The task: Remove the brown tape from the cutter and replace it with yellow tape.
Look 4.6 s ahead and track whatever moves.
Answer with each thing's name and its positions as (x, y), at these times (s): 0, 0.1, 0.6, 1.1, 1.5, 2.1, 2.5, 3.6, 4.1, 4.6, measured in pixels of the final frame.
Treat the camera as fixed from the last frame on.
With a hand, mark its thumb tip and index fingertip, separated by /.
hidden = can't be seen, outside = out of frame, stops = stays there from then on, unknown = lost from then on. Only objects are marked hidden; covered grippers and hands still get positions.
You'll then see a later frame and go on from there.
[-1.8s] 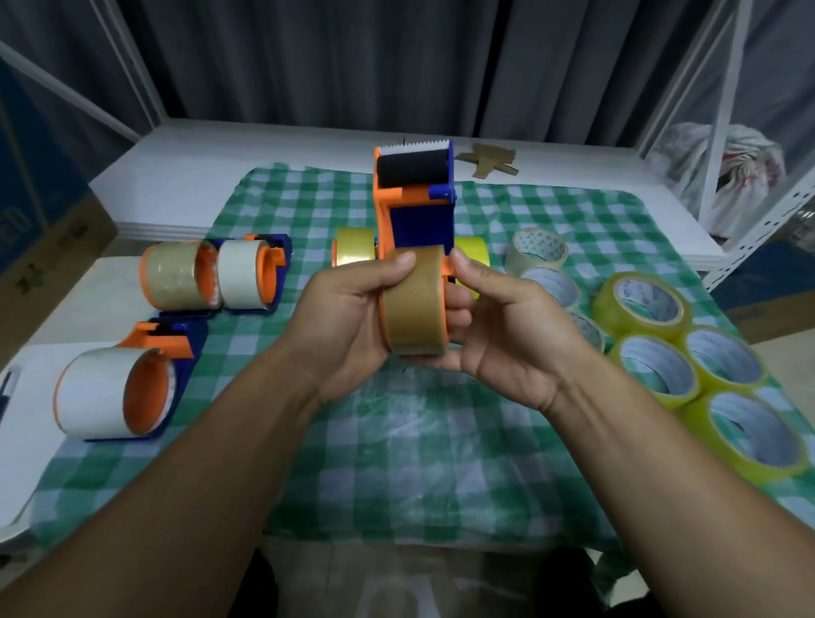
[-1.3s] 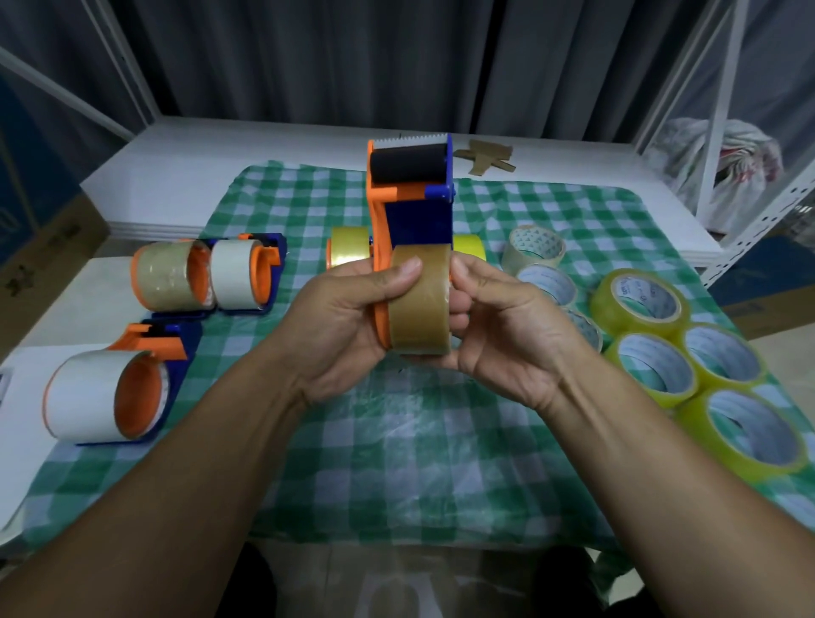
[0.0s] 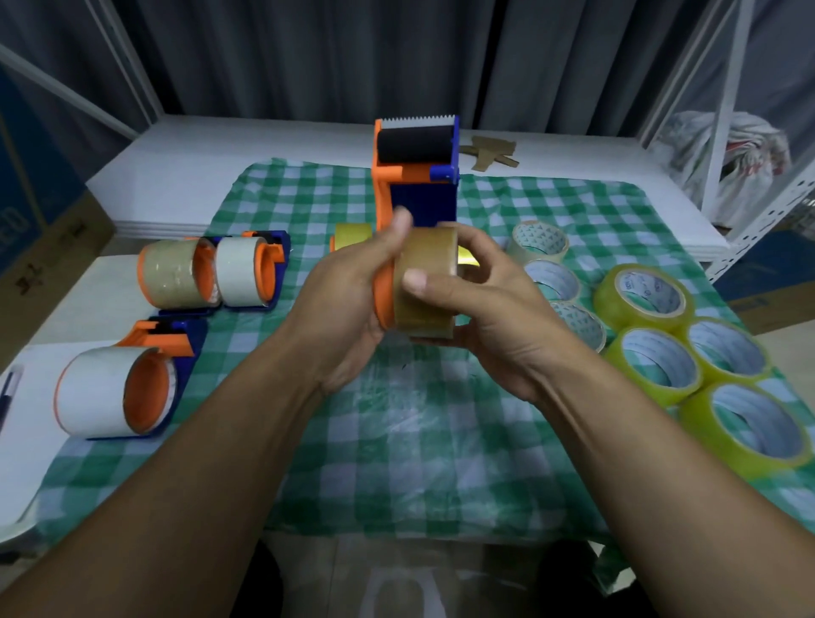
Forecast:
orange and blue tape dispenser: (414, 212) (409, 208) (369, 219) (386, 220) (391, 237) (451, 309) (479, 306) (513, 323) (522, 308) (534, 257)
brown tape roll: (425, 280) (422, 279) (461, 240) (462, 257) (453, 280) (543, 351) (569, 370) (578, 400) (589, 410) (589, 410)
left hand: (403, 221)/(443, 236) (387, 211)/(432, 232) (364, 218)/(384, 243) (411, 235)/(413, 252) (412, 257)/(414, 261) (474, 330)/(474, 336) (501, 327)/(499, 332) (536, 345)/(527, 347) (547, 330)/(539, 333) (558, 273)/(553, 282)
right hand: (405, 281)/(421, 235) (397, 285)/(422, 239) (411, 289)/(468, 202) (430, 289)/(466, 198) (423, 294)/(462, 239) (516, 361)/(540, 308) (554, 405)/(581, 340) (586, 434)/(582, 337) (586, 355)/(619, 294) (606, 311)/(598, 304)

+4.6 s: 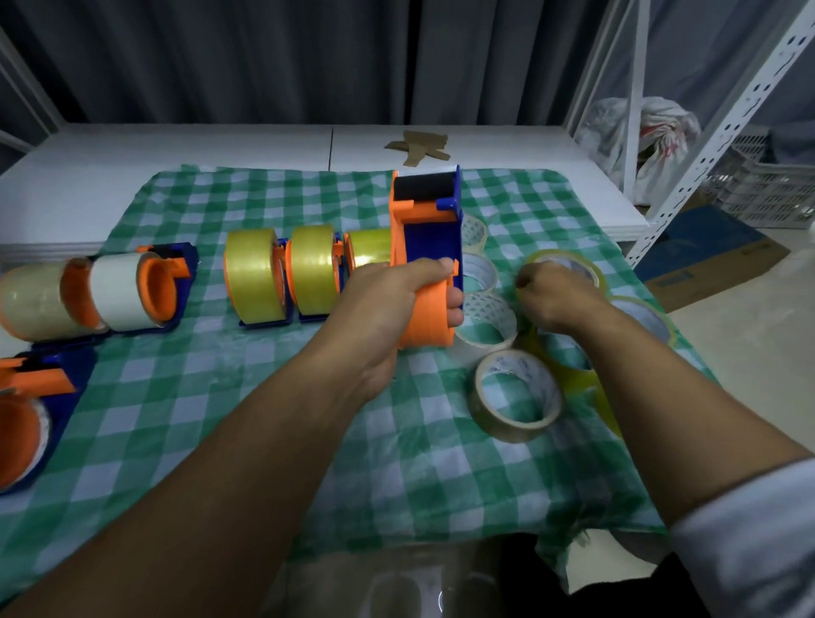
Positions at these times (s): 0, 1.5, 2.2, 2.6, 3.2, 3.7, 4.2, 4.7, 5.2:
orange and blue tape dispenser: (425, 252) (244, 193) (267, 237) (276, 243) (290, 241) (287, 244) (281, 242) (278, 231) (275, 247)
yellow tape roll: (562, 280) (405, 264) (373, 293) (384, 288) (373, 297) (366, 296) (370, 296) (341, 302) (342, 313)
left hand: (450, 267)/(449, 277) (278, 213)/(292, 220) (305, 274)/(307, 266) (307, 289)/(310, 272) (291, 259)/(297, 268) (267, 249)/(283, 257) (269, 253)/(281, 262) (262, 249)/(304, 264) (214, 219)/(338, 266)
right hand: (522, 300)/(517, 292) (435, 258)/(414, 210) (366, 318)/(356, 224) (370, 265)/(373, 222) (360, 287)/(352, 233) (318, 335)/(342, 214) (314, 352)/(335, 219) (280, 385)/(314, 222) (284, 360)/(317, 236)

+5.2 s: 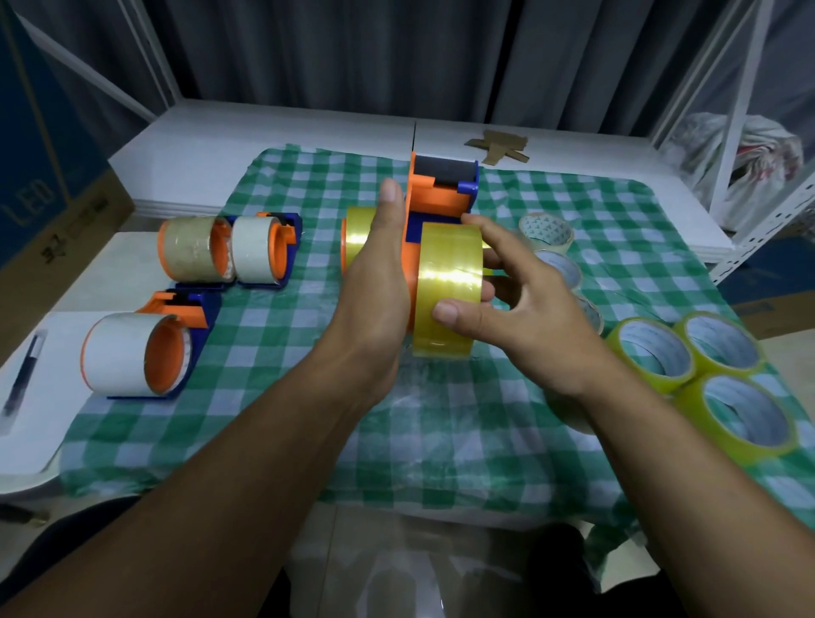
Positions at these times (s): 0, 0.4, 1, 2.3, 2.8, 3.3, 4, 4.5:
orange and blue tape dispenser: (430, 219) (425, 222) (413, 213) (436, 231) (445, 232) (448, 225) (450, 234) (437, 235)
yellow tape roll: (448, 289) (435, 292) (426, 285) (435, 306) (441, 301) (441, 294) (435, 310) (429, 311)
left hand: (394, 189)/(473, 243) (398, 217)/(464, 245) (389, 181)/(448, 221) (408, 185)/(438, 201) (412, 192)/(450, 215) (405, 221)/(431, 242) (427, 215)/(449, 240) (422, 213)/(447, 239)
right hand: (440, 312)/(458, 215) (423, 344)/(449, 217) (412, 341)/(455, 209) (419, 316)/(434, 250) (437, 279)/(432, 262) (436, 296)/(444, 238) (428, 294)/(426, 261) (433, 263)/(427, 258)

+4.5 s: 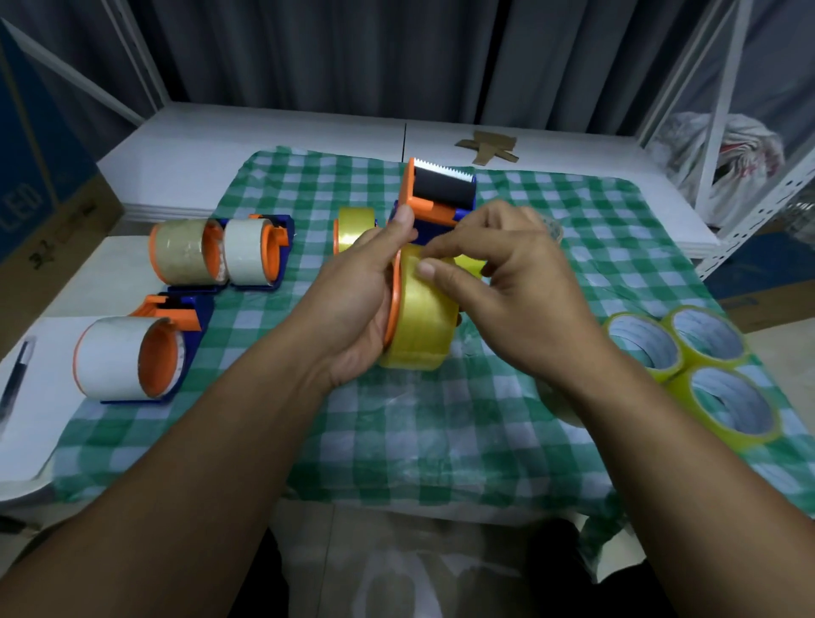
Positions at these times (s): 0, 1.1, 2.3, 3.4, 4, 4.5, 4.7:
orange and blue tape dispenser: (428, 233) (431, 267) (444, 290) (450, 296) stops
yellow tape roll: (422, 308) (435, 339) (431, 357) (425, 373) (421, 380) stops
left hand: (413, 212)/(438, 237) (460, 342)/(455, 263) (469, 348)/(453, 293) (469, 297)/(455, 307) (466, 292)/(453, 322) (463, 305)/(452, 320) (465, 313)/(449, 318)
right hand: (425, 261)/(418, 256) (453, 250)/(462, 262) (484, 230)/(490, 248) (465, 240)/(480, 256) (456, 241)/(473, 256) stops

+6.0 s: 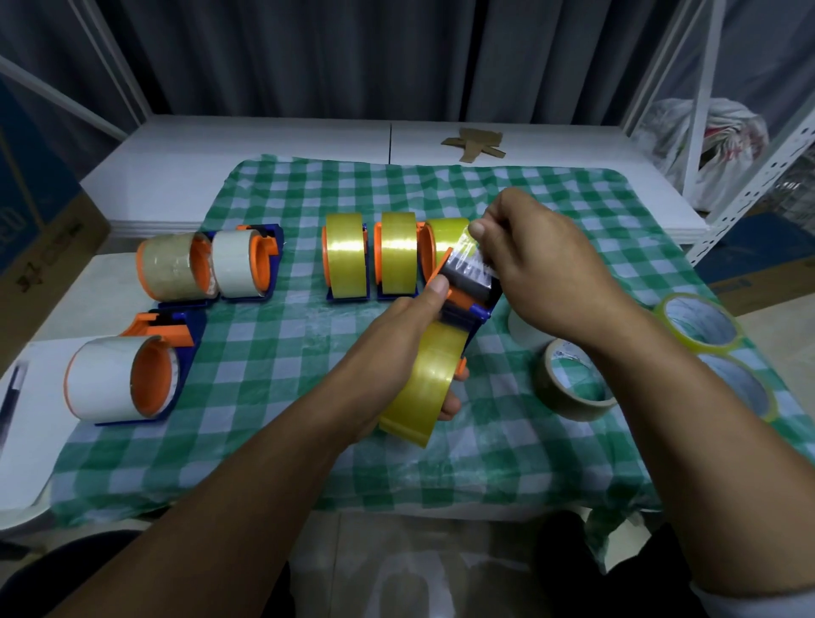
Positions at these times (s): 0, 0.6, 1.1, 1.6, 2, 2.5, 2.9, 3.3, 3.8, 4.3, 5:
orange and blue tape dispenser: (456, 319) (452, 320) (444, 321) (448, 320) (446, 320) (444, 326) (448, 324) (444, 322) (440, 324) (425, 304) (397, 312)
yellow tape roll: (424, 382) (427, 383) (425, 384) (431, 381) (437, 371) (433, 366) (439, 365) (436, 363) (435, 369) (419, 363) (406, 390)
small clear tape scrap: hidden hidden hidden hidden hidden hidden hidden hidden hidden (485, 216) (444, 295)
left hand: (448, 280)/(460, 331) (429, 307)/(454, 305) (430, 255)/(475, 312) (435, 261)/(472, 311) (442, 255)/(473, 279) (441, 271)/(469, 288) (440, 268)/(473, 282) (436, 264)/(472, 280) (433, 266)/(467, 285) (409, 241)/(454, 269) (351, 234)/(427, 292)
right hand: (473, 219)/(484, 238) (470, 223)/(481, 246) (455, 227)/(472, 253) (464, 218)/(481, 246) (456, 219)/(471, 244) (446, 242)/(460, 263) (446, 250)/(466, 265) (445, 246)/(463, 269) (446, 245)/(462, 268) (494, 209)/(491, 232) (441, 284)/(450, 309)

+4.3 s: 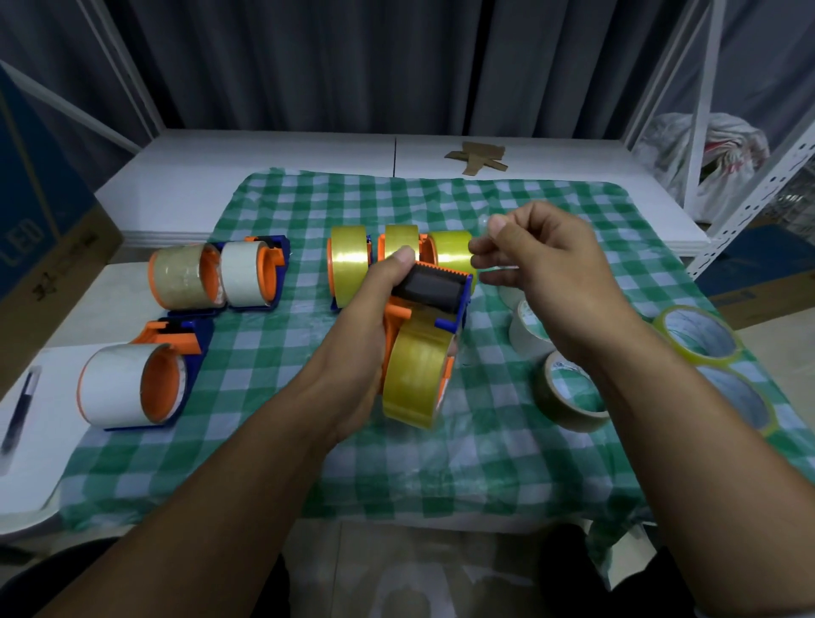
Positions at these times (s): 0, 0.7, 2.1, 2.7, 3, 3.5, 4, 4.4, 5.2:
orange and blue tape dispenser: (425, 316) (399, 323) (335, 352) (339, 351) (340, 351) stops
yellow tape roll: (418, 373) (406, 397) (323, 402) (329, 391) (329, 388) (340, 394) stops
small clear tape scrap: (484, 231) (445, 307) (374, 346) (372, 352) (372, 352) (379, 343) (421, 289) (456, 274) (442, 275)
left hand: (411, 255)/(454, 282) (355, 248)/(428, 303) (315, 358)/(349, 360) (318, 348)/(349, 353) (320, 346)/(349, 352) (317, 342)/(331, 348) (390, 254)/(374, 298) (448, 275)/(448, 290) (424, 271)/(430, 278)
right hand: (493, 224)/(490, 246) (442, 296)/(450, 320) (382, 346)/(365, 358) (377, 355)/(354, 362) (376, 350)/(356, 361) (379, 338)/(372, 350) (424, 279)/(423, 297) (466, 249)/(469, 278) (454, 285)/(459, 267)

